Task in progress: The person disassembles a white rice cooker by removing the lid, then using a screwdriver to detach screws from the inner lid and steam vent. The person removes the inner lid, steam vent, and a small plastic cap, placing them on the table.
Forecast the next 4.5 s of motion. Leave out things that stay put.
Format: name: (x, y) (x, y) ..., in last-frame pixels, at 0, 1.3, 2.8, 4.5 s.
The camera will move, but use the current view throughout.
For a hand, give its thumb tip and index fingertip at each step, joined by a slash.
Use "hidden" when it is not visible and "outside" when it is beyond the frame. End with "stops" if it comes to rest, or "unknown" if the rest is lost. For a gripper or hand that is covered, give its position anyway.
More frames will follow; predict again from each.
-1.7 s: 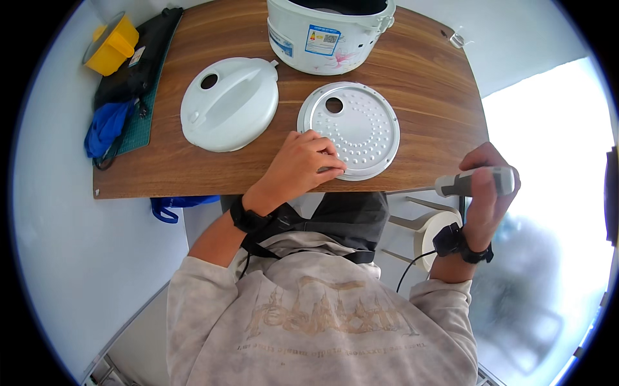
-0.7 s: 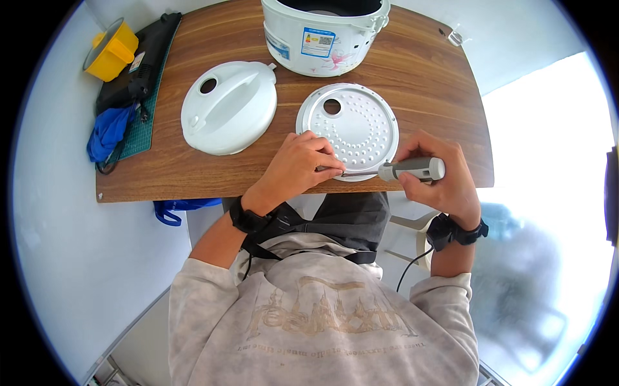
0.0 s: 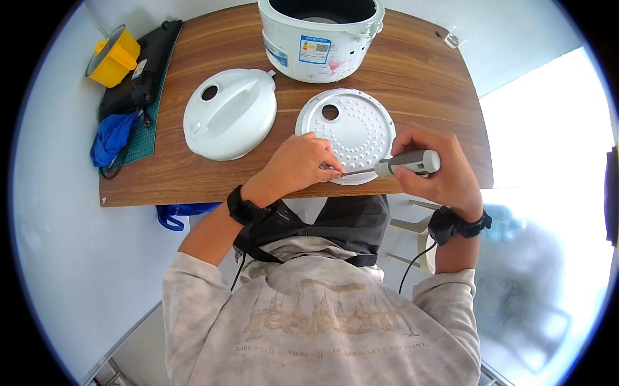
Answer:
grey and white screwdriver: (394, 166) (387, 158) (371, 148) (369, 149)
right hand: (398, 174)/(402, 156) (390, 170)/(396, 147) (376, 152)/(380, 118) (374, 152)/(386, 133)

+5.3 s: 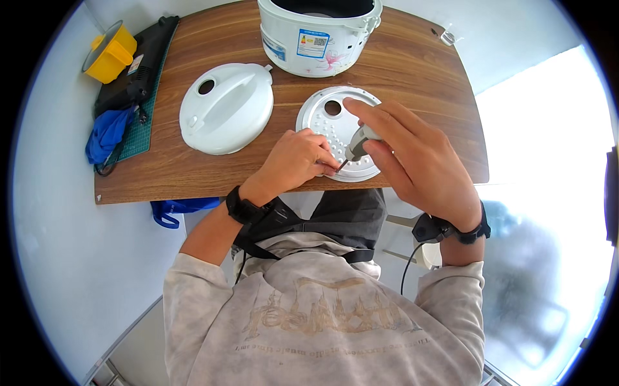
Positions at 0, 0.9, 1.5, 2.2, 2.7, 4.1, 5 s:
grey and white screwdriver: (358, 146) (356, 145) (364, 147) (371, 147) (374, 146) (371, 151) (369, 141)
right hand: (364, 152)/(356, 115) (353, 135)/(362, 110) (372, 154)/(370, 126) (360, 139)/(386, 132) (369, 143)/(387, 125) (370, 155)/(384, 131) (346, 138)/(388, 140)

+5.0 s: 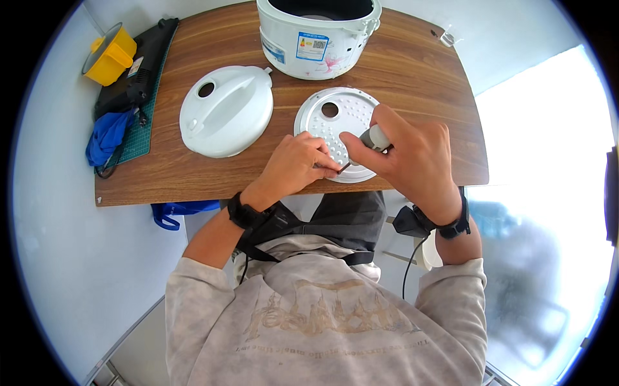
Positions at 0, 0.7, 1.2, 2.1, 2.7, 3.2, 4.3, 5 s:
grey and white screwdriver: (368, 144) (369, 139) (371, 143) (364, 153) (371, 152) (478, 142) (404, 153) (338, 137)
round dimpled metal inner lid: (340, 132) (341, 134) (341, 133) (339, 134) (338, 132) (341, 134) (342, 135) (210, 110)
left hand: (334, 178)/(334, 170) (335, 178)/(336, 170) (335, 178)/(336, 169) (336, 177)/(340, 169) (336, 177)/(340, 170) (314, 147)/(316, 137) (309, 133)/(294, 106) (153, 122)/(158, 104)
right hand: (345, 141)/(388, 143) (369, 148)/(374, 120) (350, 143)/(384, 132) (374, 157)/(373, 131) (368, 152)/(389, 131) (494, 110)/(482, 112) (388, 151)/(390, 140) (309, 143)/(298, 103)

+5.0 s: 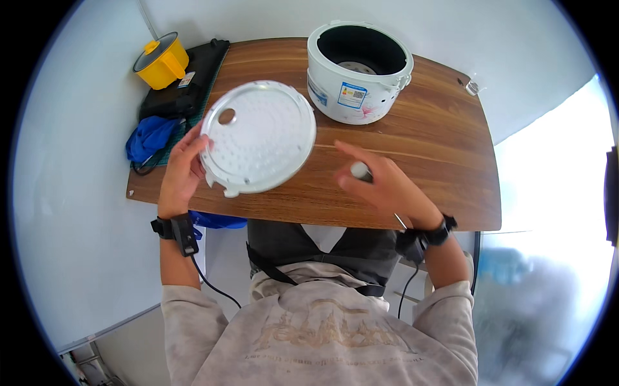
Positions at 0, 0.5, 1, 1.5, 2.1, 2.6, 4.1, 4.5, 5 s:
grey and white screwdriver: (368, 178) (289, 119) (281, 104) (278, 107) (345, 156) (436, 121) (442, 216) (437, 211) (435, 213)
round dimpled metal inner lid: (258, 137) (226, 90) (233, 86) (240, 87) stops
white rice cooker body: (358, 72) (358, 72) (358, 72) (358, 72) (358, 72) (358, 72) (385, 155) (380, 154) (378, 156)
left hand: (205, 137)/(210, 121) (192, 101)/(195, 95) (207, 87)/(209, 89) (221, 90)/(222, 90) (229, 99)/(220, 89) (294, 46)/(299, 51) (341, 146)/(331, 112) (336, 141)/(329, 117) (369, 127)/(370, 97)
right hand: (343, 181)/(337, 144) (259, 100)/(259, 101) (260, 81)/(265, 84) (260, 83)/(265, 87) (314, 131)/(305, 122) (416, 86)/(420, 73) (414, 217)/(446, 164) (409, 217)/(441, 160) (406, 222)/(442, 161)

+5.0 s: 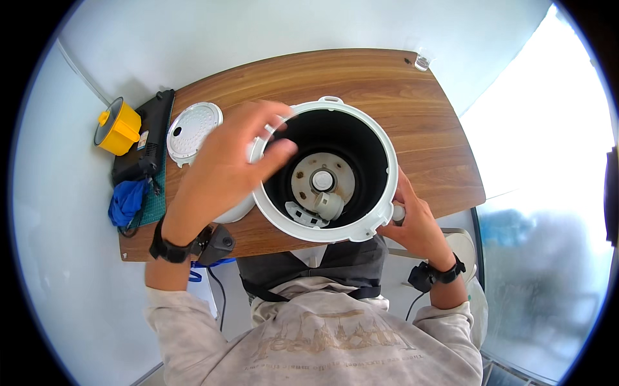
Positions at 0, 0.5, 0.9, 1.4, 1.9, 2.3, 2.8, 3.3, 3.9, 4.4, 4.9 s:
grey and white screwdriver: (398, 213) (396, 215) (397, 214) (386, 222) (392, 194) (391, 185) (394, 187) (371, 239) (299, 244) stops
white rice cooker body: (325, 171) (323, 170) (324, 170) (327, 169) (320, 150) (318, 143) (318, 141) (313, 144) stops
small white plastic steam vent: (329, 206) (329, 208) (327, 207) (309, 174) (238, 203) (249, 214) (248, 220) (248, 229) (273, 242) stops
left hand: (291, 158)/(288, 124) (316, 215)/(337, 200) (311, 213)/(343, 205) (290, 194)/(310, 170) (227, 226)/(236, 170) (215, 211)/(255, 200) (255, 237)/(241, 201) (262, 255)/(246, 214) (277, 264)/(266, 230) (281, 257)/(265, 235) (279, 254)/(264, 233)
right hand: (370, 229)/(394, 157) (372, 226)/(391, 160) (373, 224)/(394, 160) (362, 230)/(387, 172) (373, 197)/(391, 148) (368, 185)/(390, 142) (369, 184)/(392, 146) (342, 236)/(349, 214) (275, 255)/(270, 228) (281, 249)/(271, 223) (281, 248)/(273, 222)

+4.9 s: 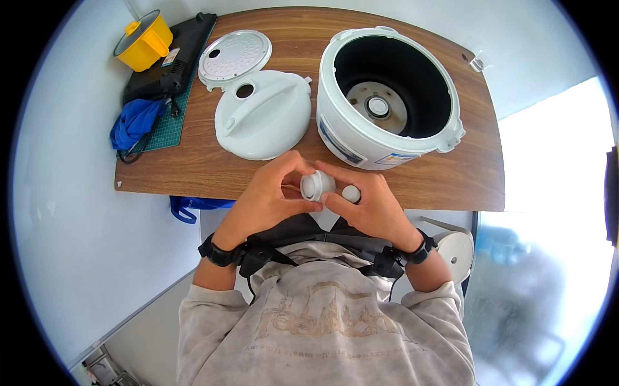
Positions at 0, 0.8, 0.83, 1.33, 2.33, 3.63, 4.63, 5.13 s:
grey and white screwdriver: (351, 194) (368, 165) (368, 163) (365, 123) (372, 161) (363, 144) (368, 141) (368, 141)
white rice cooker body: (388, 97) (390, 87) (391, 86) (396, 67) stops
small white plastic steam vent: (317, 186) (315, 166) (316, 165) (322, 147) (310, 142) (317, 152) (341, 177) (340, 182)
left hand: (321, 206)/(308, 177) (317, 191)/(305, 156) (317, 189)/(305, 154) (329, 163)/(312, 138) (313, 153)/(307, 126) (322, 166)/(316, 137) (336, 195)/(336, 160) (339, 195)/(338, 169)
right hand: (327, 198)/(321, 168) (347, 163)/(340, 153) (347, 161)/(340, 151) (342, 124)/(339, 108) (351, 166)/(350, 151) (348, 158)/(345, 133) (340, 198)/(339, 177) (339, 202)/(343, 188)

